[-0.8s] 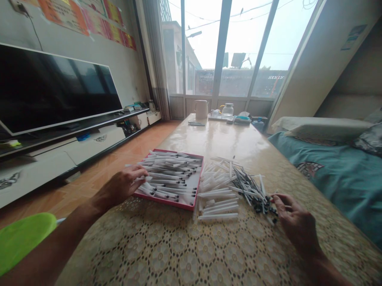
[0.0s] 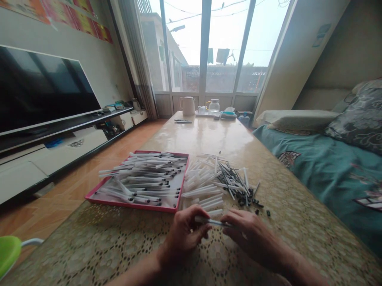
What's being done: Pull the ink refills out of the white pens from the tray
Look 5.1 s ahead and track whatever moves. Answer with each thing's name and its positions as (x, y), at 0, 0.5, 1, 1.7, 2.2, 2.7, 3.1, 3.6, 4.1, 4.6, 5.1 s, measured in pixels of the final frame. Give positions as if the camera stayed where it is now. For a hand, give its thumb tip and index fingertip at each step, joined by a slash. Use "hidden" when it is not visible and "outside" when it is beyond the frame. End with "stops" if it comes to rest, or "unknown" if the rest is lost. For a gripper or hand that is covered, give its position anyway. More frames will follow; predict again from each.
white pen: (213, 222) (218, 232) (215, 234) (218, 231) (238, 203) (215, 213) (209, 213) stops
left hand: (213, 226)/(210, 224) (211, 236)/(208, 235) (209, 233)/(204, 257) (210, 236)/(207, 237) (199, 218)/(198, 231) (205, 220)/(203, 207) (201, 212)/(199, 211) (198, 210)/(196, 210) stops
right hand: (226, 231)/(224, 232) (222, 235)/(234, 244) (219, 241)/(230, 241) (221, 235)/(235, 245) (234, 211)/(242, 218) (222, 221)/(224, 226) (233, 210)/(234, 227) (231, 215)/(235, 226) (231, 215)/(231, 221) (231, 213)/(234, 225) (230, 215)/(230, 217)

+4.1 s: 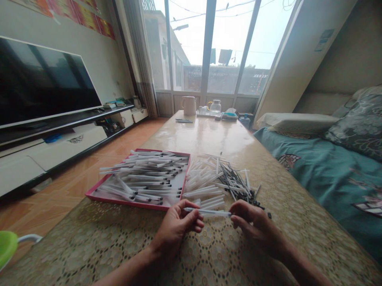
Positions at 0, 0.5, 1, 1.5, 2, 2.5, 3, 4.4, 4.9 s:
white pen: (208, 211) (208, 211) (208, 211) (208, 211) (208, 211) (208, 211) (205, 204) hidden hidden
white pen: hidden hidden hidden hidden hidden hidden hidden (119, 187) (150, 170)
left hand: (201, 210)/(198, 210) (201, 210)/(197, 210) (201, 210)/(198, 210) (201, 210)/(198, 210) (201, 209)/(197, 210) (200, 209)/(196, 209) (199, 207)/(195, 197) (124, 184)/(125, 189) (155, 181)/(154, 180)

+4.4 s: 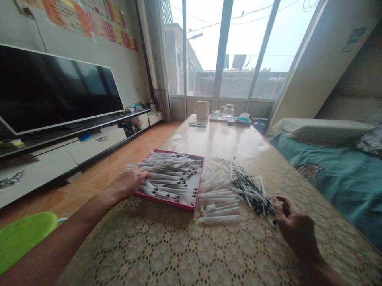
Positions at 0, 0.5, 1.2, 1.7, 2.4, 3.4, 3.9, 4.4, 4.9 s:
white pen: (143, 181) (171, 168) (225, 215) (229, 220) (231, 236) (226, 222) (224, 212) stops
left hand: (147, 179)/(148, 183) (176, 178)/(175, 178) (228, 219)/(225, 215) (220, 222)/(222, 219) (227, 231)/(218, 245) (225, 219)/(222, 217) (215, 209)/(211, 209) stops
right hand: (274, 201)/(274, 200) (269, 204)/(268, 201) (246, 222)/(253, 218) (244, 226)/(252, 231) (237, 240)/(247, 244) (237, 227)/(237, 231) (250, 217)/(255, 231) (250, 216)/(252, 225) (251, 215)/(250, 226)

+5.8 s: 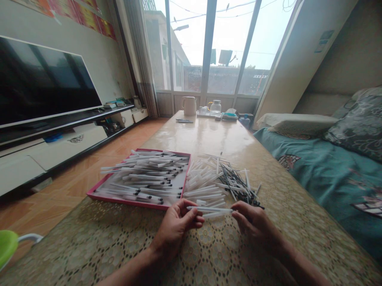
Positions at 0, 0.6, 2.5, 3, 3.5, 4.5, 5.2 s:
white pen: hidden hidden hidden (124, 186) (227, 228) (219, 226) (221, 228)
left hand: (200, 209)/(196, 208) (200, 209)/(196, 209) (126, 195)/(133, 198) (134, 185)/(133, 188) (218, 236)/(219, 234) (210, 227)/(210, 230) (206, 217)/(190, 236)
right hand: (234, 213)/(233, 218) (235, 211)/(235, 217) (259, 193)/(259, 191) (260, 193)/(259, 192) (229, 232)/(228, 228) (228, 232)/(232, 237) (229, 231)/(238, 233)

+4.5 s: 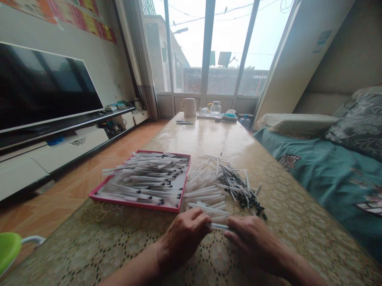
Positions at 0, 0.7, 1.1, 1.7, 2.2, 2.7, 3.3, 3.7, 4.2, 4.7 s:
white pen: (219, 226) (221, 228) (228, 208) (214, 219) (210, 211) stops
left hand: (210, 228)/(210, 230) (206, 217)/(189, 237) (198, 202)/(193, 183) (207, 215)/(206, 215) (203, 209)/(199, 210) stops
right hand: (228, 232)/(232, 238) (228, 231)/(238, 233) (230, 214)/(231, 220) (229, 216)/(232, 227) (234, 213)/(239, 225) (234, 214)/(235, 220) (235, 212)/(237, 224) (233, 215)/(232, 217) (235, 211)/(234, 223) (232, 212)/(235, 217)

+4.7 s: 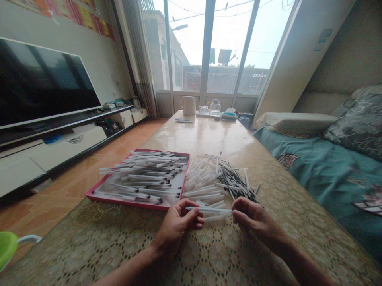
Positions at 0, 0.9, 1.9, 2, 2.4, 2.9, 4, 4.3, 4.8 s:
white pen: hidden hidden (156, 162) (156, 163) (212, 211) (217, 231) (218, 211) (216, 224) (212, 215)
thin ink refill: (230, 211) (236, 188) (234, 189) (234, 189) (234, 189) (234, 189) hidden hidden hidden
left hand: (202, 208)/(198, 209) (207, 216)/(203, 203) (167, 166)/(165, 162) (166, 167)/(165, 162) (191, 210)/(194, 213) (210, 237)/(213, 231) (196, 206)/(192, 186) (209, 231)/(206, 216) (196, 213)/(194, 212)
right hand: (232, 212)/(234, 217) (252, 191)/(254, 192) (258, 193)/(259, 193) (258, 193)/(258, 193) (247, 206)/(243, 198) (224, 236)/(229, 242) (231, 219)/(233, 230) (223, 230)/(226, 236) (238, 211)/(243, 231)

